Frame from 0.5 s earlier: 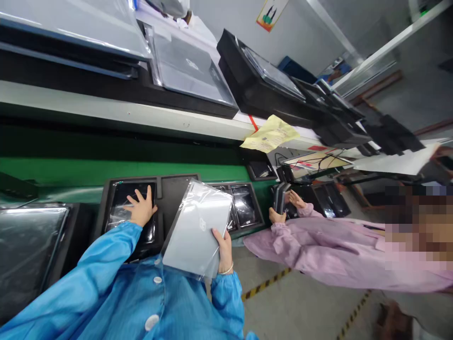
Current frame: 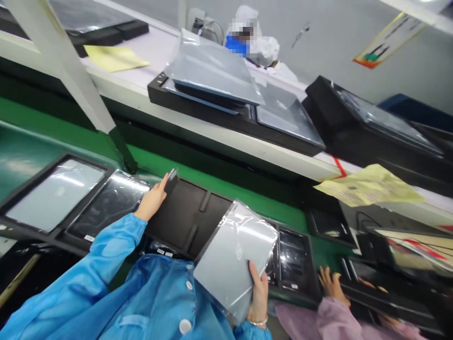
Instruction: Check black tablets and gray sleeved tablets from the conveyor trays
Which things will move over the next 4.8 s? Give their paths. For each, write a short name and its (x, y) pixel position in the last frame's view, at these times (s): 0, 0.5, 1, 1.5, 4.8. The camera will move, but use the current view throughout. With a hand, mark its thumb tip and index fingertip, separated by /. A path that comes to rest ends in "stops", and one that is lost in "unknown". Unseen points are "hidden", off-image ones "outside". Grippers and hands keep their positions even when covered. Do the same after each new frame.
gray tablet in clear sleeve: (227, 250) (215, 244) (229, 274) (202, 252) (203, 254)
gray tablet in clear sleeve: (168, 185) (161, 209) (180, 244) (206, 263) (192, 262)
left hand: (170, 193)/(168, 180) (157, 197)/(157, 186) (178, 235)/(181, 220) (183, 247)/(178, 205) unknown

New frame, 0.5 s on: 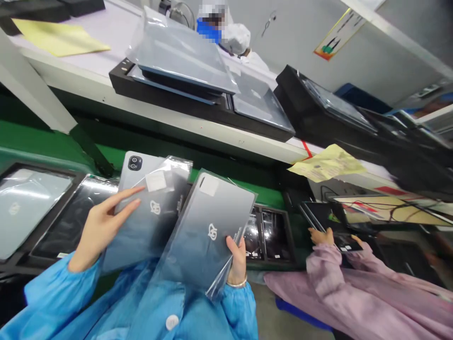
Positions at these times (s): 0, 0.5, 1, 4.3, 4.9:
gray tablet in clear sleeve: (207, 236) (222, 262) (194, 247) (196, 249) (219, 261)
gray tablet in clear sleeve: (147, 212) (171, 244) (200, 256) (186, 258) (215, 270)
left hand: (139, 201)/(138, 189) (168, 236)/(168, 221) (174, 247)/(164, 206) unknown
right hand: (225, 235)/(228, 223) (242, 263)/(246, 248) (222, 260)/(232, 237) (210, 278)/(214, 272) (245, 269)/(248, 262)

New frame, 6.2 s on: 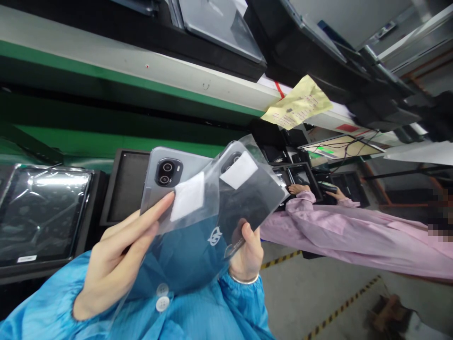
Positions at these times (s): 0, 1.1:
gray tablet in clear sleeve: (166, 231) (171, 220)
left hand: (158, 222)/(169, 196) (166, 226)/(180, 194)

